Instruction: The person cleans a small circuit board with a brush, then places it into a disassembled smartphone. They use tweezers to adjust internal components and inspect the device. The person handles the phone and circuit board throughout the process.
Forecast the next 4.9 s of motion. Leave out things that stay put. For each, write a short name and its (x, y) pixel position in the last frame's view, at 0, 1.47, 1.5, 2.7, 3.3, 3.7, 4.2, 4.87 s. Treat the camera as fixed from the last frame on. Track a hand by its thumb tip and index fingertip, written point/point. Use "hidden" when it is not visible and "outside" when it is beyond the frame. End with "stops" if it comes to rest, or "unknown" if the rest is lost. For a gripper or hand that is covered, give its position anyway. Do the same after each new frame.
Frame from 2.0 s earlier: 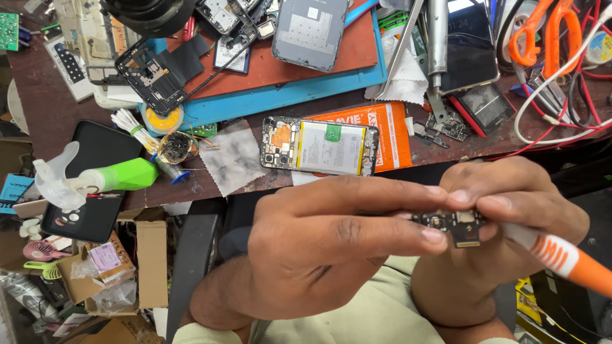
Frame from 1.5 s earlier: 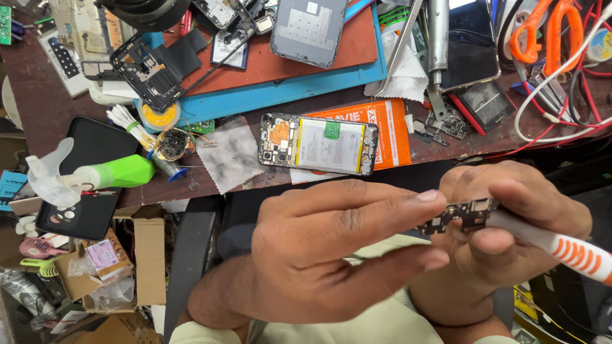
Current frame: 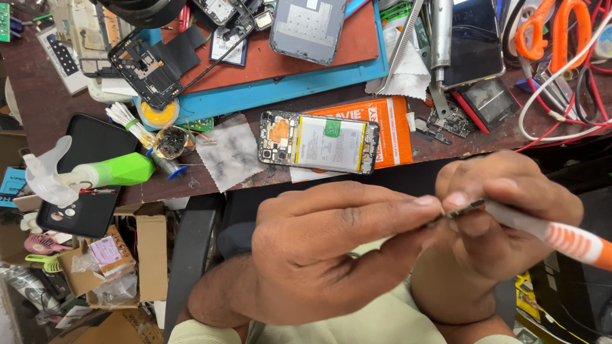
small black circuit board: (456, 212) (397, 149) (399, 149) (393, 156) (362, 136) (421, 93) (388, 175) (401, 157)
orange and white toothbrush: (572, 241) (432, 200) (438, 200) (424, 161) (487, 59) outside (403, 37) (403, 37)
left hand: (420, 229)/(422, 196) (360, 191)/(365, 175) (358, 190)/(366, 176) (362, 186)/(367, 181) (355, 134)/(359, 109) (413, 103)/(437, 71) (376, 182)/(386, 162) (350, 186)/(362, 119)
right hand: (501, 227)/(498, 184) (473, 181)/(442, 179) (466, 196)/(439, 184) (447, 175)/(425, 184) (479, 99)/(517, 52) outside (393, 189)/(391, 169) (405, 163)/(407, 145)

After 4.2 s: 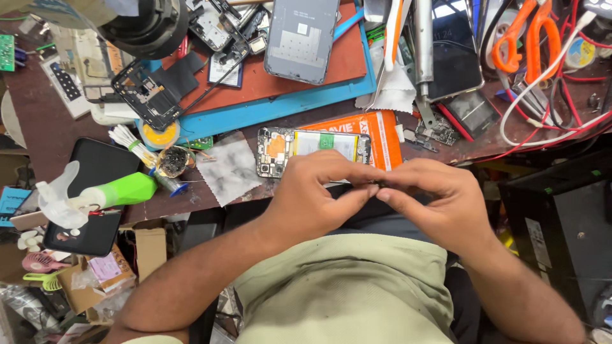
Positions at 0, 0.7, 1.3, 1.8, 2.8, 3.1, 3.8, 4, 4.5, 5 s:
small black circuit board: (381, 184) (393, 165) (371, 155) (371, 155) (364, 160) (361, 162) (359, 162) stops
left hand: (369, 192)/(378, 173) (345, 196)/(353, 132) (346, 195)/(350, 134) (347, 196)/(351, 135) (341, 200)/(347, 143) (331, 179)/(348, 160) (330, 180)/(349, 156) (334, 177)/(352, 155) (330, 182)/(344, 154) (321, 187)/(361, 138)
right hand: (386, 197)/(383, 178) (396, 171)/(398, 153) (378, 162)/(379, 140) (377, 157)/(380, 139) (374, 163)/(379, 139) (372, 161)/(375, 141) (366, 164)/(370, 145) (367, 165)/(371, 145) (366, 165)/(370, 147) (369, 161)/(369, 146)

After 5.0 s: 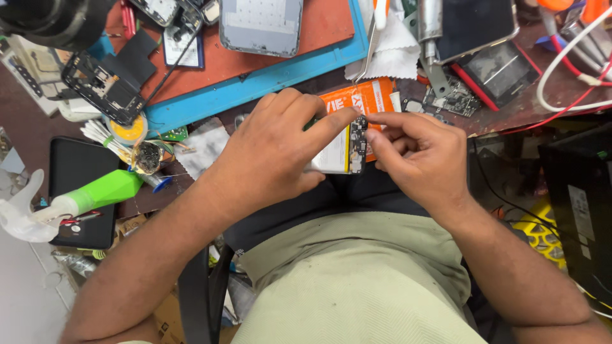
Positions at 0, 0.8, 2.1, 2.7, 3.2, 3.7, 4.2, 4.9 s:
small black circuit board: (359, 141) (396, 179) hidden hidden hidden hidden hidden hidden
opened smartphone with exposed battery: (301, 143) (389, 190) (384, 230) (387, 241) (397, 241) (398, 239) (379, 199) (334, 228)
left hand: (315, 170)/(354, 112) (361, 195)/(361, 176) (340, 245)/(336, 220) (353, 257)/(349, 236) (348, 264)/(358, 242) (352, 263)/(360, 237) (346, 222)/(336, 200) (315, 238)/(299, 220)
right hand: (371, 134)/(371, 116) (413, 182)/(408, 174) (394, 225)/(401, 202) (389, 250)/(400, 213) (394, 257)/(402, 218) (390, 246)/(403, 221) (382, 199)/(389, 185) (331, 232)/(350, 197)

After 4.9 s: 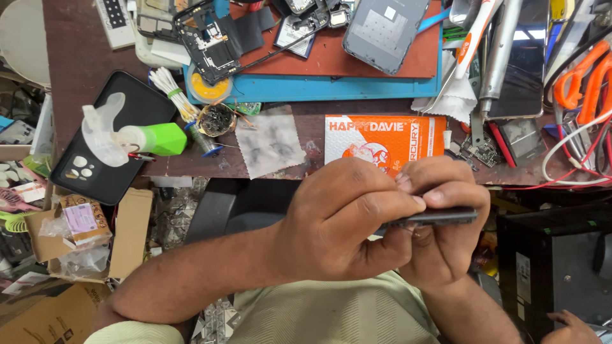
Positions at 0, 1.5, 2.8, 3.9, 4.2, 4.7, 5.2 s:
small black circuit board: hidden (425, 174) (418, 181) (418, 185) stops
opened smartphone with exposed battery: (426, 217) (420, 183) (412, 186) (412, 189) (414, 189) (416, 188) (422, 185)
left hand: (412, 221)/(414, 200) (397, 194)/(402, 168) (396, 189)/(391, 166) (398, 196)/(391, 172) (402, 200)/(392, 172) (402, 198)/(391, 170) (409, 200)/(399, 170)
right hand: (412, 223)/(432, 197) (432, 193)/(449, 153) (420, 196)/(446, 157) (419, 200)/(446, 162) (419, 201)/(450, 164) (421, 198)/(450, 164) (427, 191)/(458, 191)

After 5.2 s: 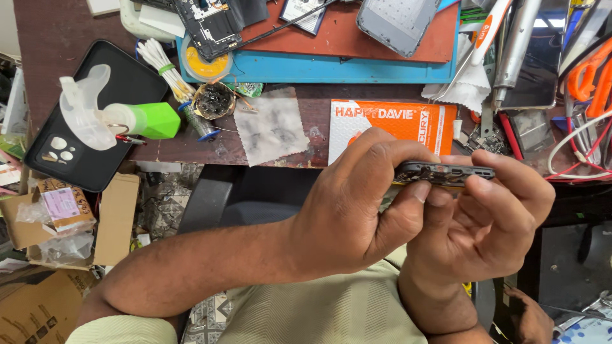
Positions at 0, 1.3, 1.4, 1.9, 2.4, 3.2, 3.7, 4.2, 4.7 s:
small black circuit board: (438, 177) (413, 166) (415, 165) (414, 170) hidden hidden hidden hidden hidden
opened smartphone with exposed battery: (438, 177) (420, 166) (420, 166) (422, 168) (417, 170) (423, 190) (429, 206) (425, 218) (423, 246)
left hand: (425, 192)/(417, 161) (412, 177)/(407, 163) (410, 180)/(405, 162) (409, 182)/(406, 163) (409, 183)/(402, 167) (413, 202)/(407, 176) (421, 220)/(412, 194) (420, 228)/(401, 198) (416, 251)/(400, 217)
right hand: (441, 183)/(474, 184) (429, 165)/(442, 174) (431, 165)/(446, 172) (428, 168)/(439, 175) (418, 174)/(436, 175) (429, 201)/(462, 162) (432, 209)/(462, 167) (432, 225)/(472, 184) (428, 247)/(501, 212)

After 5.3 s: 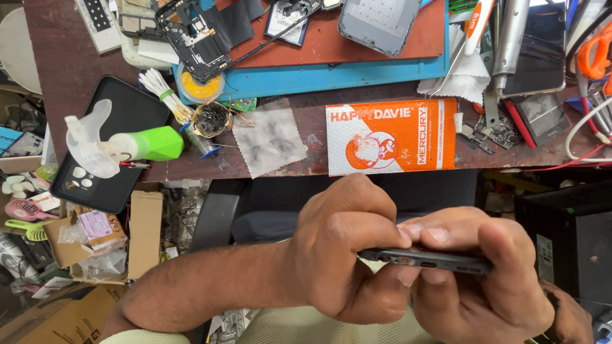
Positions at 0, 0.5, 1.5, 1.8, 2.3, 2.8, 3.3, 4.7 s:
opened smartphone with exposed battery: (425, 260) (435, 249) (419, 159) (439, 180) (406, 152) (418, 177) (408, 182) (444, 179)
curved metal tweezers: (455, 59) (455, 59) (455, 59) (455, 59) (455, 59) (455, 59) (455, 59) outside
left hand: (415, 262)/(393, 229) (422, 256)/(410, 250) (419, 179)/(416, 144) (402, 185)/(421, 166) (393, 156)/(393, 139) (397, 184)/(397, 167) (389, 187)/(387, 174) (404, 190)/(413, 168)
right hand: (433, 263)/(505, 223) (438, 259)/(480, 207) (438, 145)/(467, 100) (434, 173)/(494, 138) (411, 156)/(443, 121) (602, 85)/(591, 89) (419, 60)/(464, 29) (576, 229)/(598, 204)

